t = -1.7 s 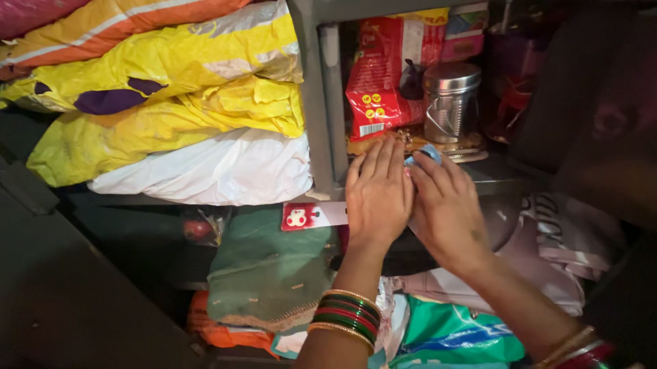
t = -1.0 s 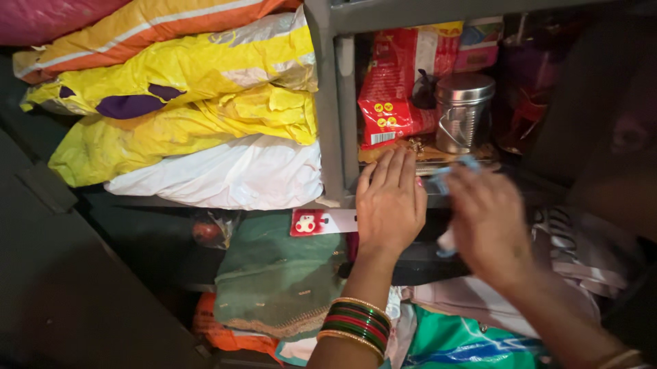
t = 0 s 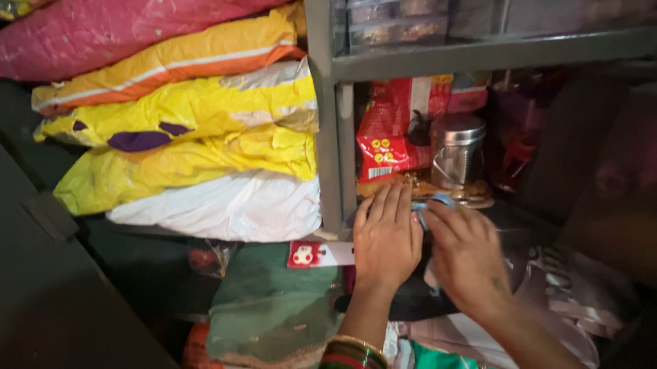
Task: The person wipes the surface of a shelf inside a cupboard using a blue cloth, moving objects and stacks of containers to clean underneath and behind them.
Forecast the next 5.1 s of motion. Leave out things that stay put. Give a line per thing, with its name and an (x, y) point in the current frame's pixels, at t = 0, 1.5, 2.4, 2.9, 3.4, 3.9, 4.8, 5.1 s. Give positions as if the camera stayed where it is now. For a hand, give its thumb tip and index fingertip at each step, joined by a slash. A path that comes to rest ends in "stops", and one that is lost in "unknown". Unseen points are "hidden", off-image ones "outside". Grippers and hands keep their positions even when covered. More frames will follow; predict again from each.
blue cloth: (433, 206) (432, 204) (455, 216) (465, 213) (469, 221) (461, 219) (404, 201) (451, 208)
left hand: (414, 216)/(405, 186) (411, 217)/(403, 188) (414, 219)/(403, 190) (414, 217)/(405, 188) (414, 219)/(403, 191) (412, 218)/(403, 188) (404, 202)/(392, 170) (410, 191)/(409, 189)
right hand: (438, 245)/(426, 212) (421, 245)/(416, 212) (452, 238)/(449, 210) (467, 235)/(462, 206) (475, 232)/(470, 208) (469, 236)/(461, 206) (400, 247)/(392, 214) (452, 228)/(446, 202)

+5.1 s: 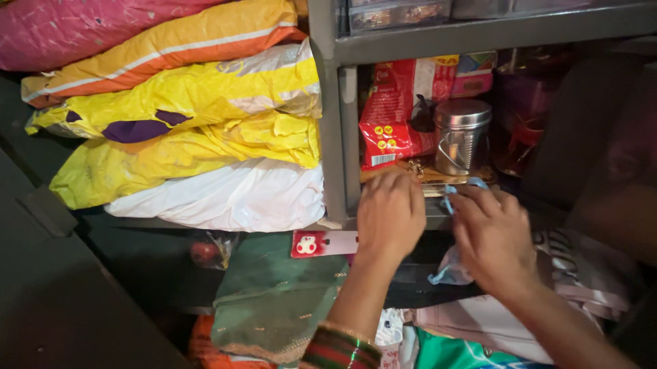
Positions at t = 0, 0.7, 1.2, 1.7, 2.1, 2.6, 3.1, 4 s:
blue cloth: (457, 201) (463, 192) (461, 197) (466, 266) (482, 239) (453, 183) (445, 163) (451, 146)
small steel can with wire handle: (461, 136) (461, 136) (461, 136) (461, 136) (461, 136) (440, 125) (434, 119) hidden
left hand: (415, 184)/(413, 181) (420, 173)/(407, 168) (421, 176)/(410, 170) (423, 178)/(419, 168) (424, 189)/(424, 150) (452, 165)/(413, 117) (455, 158)/(423, 104) (457, 154)/(423, 100)
right hand: (458, 221)/(452, 195) (434, 216)/(439, 203) (439, 222)/(445, 206) (470, 214)/(467, 198) (484, 190)/(479, 171) (466, 136)/(469, 119) (447, 108)/(446, 97) (429, 88)/(436, 86)

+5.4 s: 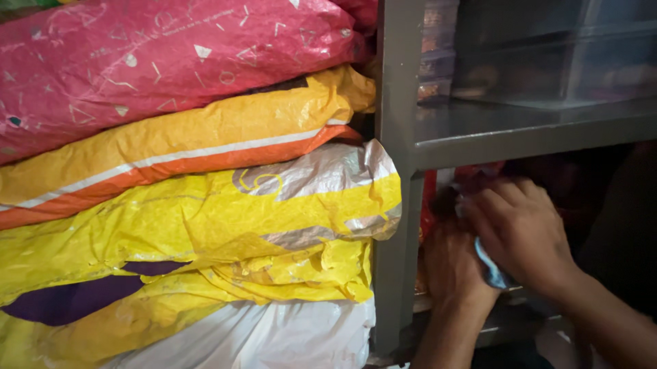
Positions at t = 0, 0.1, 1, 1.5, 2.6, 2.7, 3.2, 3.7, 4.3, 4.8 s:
blue cloth: (489, 262) (493, 269) (503, 253) (479, 224) (491, 267) (511, 277) (515, 294) (518, 299) (526, 299) (509, 301)
red plastic packet: (429, 203) (429, 203) (429, 203) (429, 203) (442, 195) (438, 195) (439, 205) stops
left hand: (506, 243)/(480, 230) (497, 238)/(477, 227) (512, 254)/(479, 222) (480, 249)/(472, 234) (443, 238)/(434, 219) (432, 235)/(428, 219) (442, 234)/(436, 214) (445, 233)/(433, 218) (450, 238)/(452, 234) (445, 238)/(453, 233)
right hand: (469, 212)/(472, 199) (472, 217)/(469, 200) (494, 199)/(485, 189) (481, 245)/(461, 222) (457, 266)/(442, 230) (448, 273)/(430, 232) (443, 304)/(426, 262) (454, 302)/(436, 276) (456, 298)/(443, 272) (435, 305)/(429, 273)

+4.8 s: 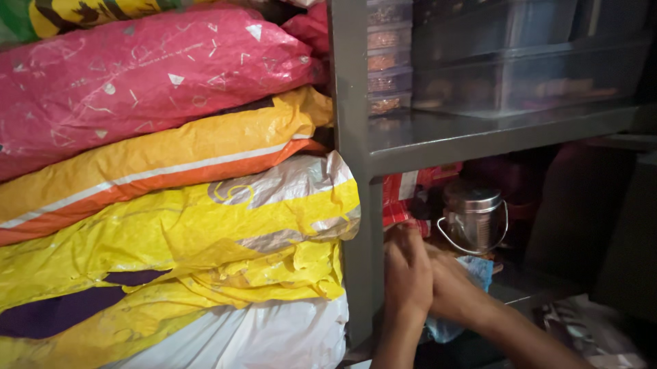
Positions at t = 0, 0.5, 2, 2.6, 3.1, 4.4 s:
blue cloth: (467, 281) (469, 282) (478, 275) (492, 284) (467, 288) (476, 292)
red plastic packet: (403, 202) (404, 204) (413, 192) (411, 201) (408, 204) (405, 203)
left hand: (408, 228)/(416, 224) (411, 227)/(414, 225) (426, 223)/(414, 223) (422, 228)/(416, 235) stops
right hand: (404, 291)/(398, 262) (412, 289)/(405, 269) (417, 280)/(411, 258) (431, 297)/(414, 269) (416, 291)/(409, 275) (423, 287)/(413, 269)

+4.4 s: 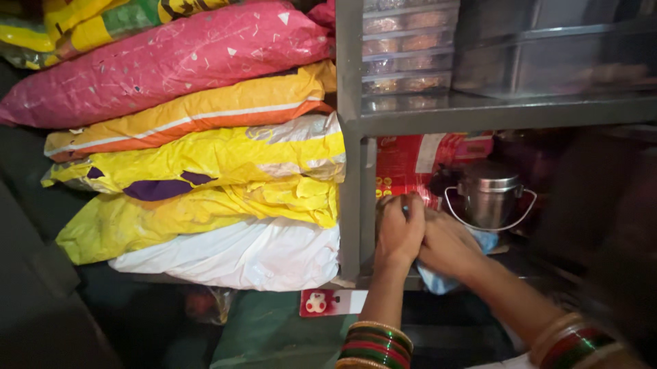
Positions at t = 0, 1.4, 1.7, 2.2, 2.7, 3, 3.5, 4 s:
blue cloth: (458, 256) (454, 263) (453, 259) (456, 256) (451, 257) (452, 267) (449, 266) (448, 263)

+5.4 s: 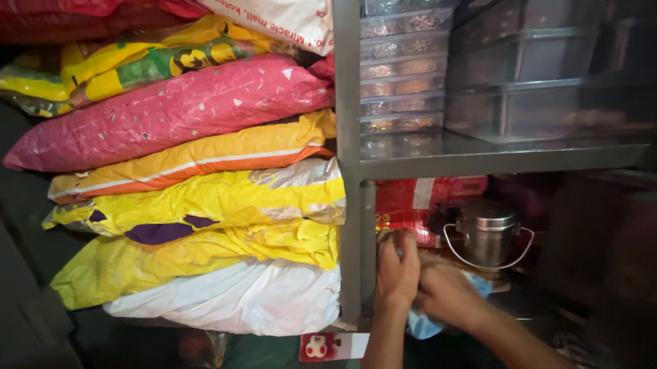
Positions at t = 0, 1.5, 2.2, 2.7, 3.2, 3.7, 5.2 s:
blue cloth: (446, 305) (452, 294) (447, 304) (448, 306) (449, 306) (449, 310) (485, 286)
left hand: (410, 233)/(411, 234) (407, 232)/(412, 233) (411, 236)/(410, 235) (413, 237)/(413, 240) (416, 236)/(415, 238) (415, 238)/(415, 241) (452, 266)/(441, 257)
right hand: (411, 293)/(403, 272) (407, 292)/(398, 274) (421, 283)/(410, 264) (418, 288)/(413, 268) (419, 284)/(415, 264) (420, 290)/(414, 271) (484, 304)/(481, 277)

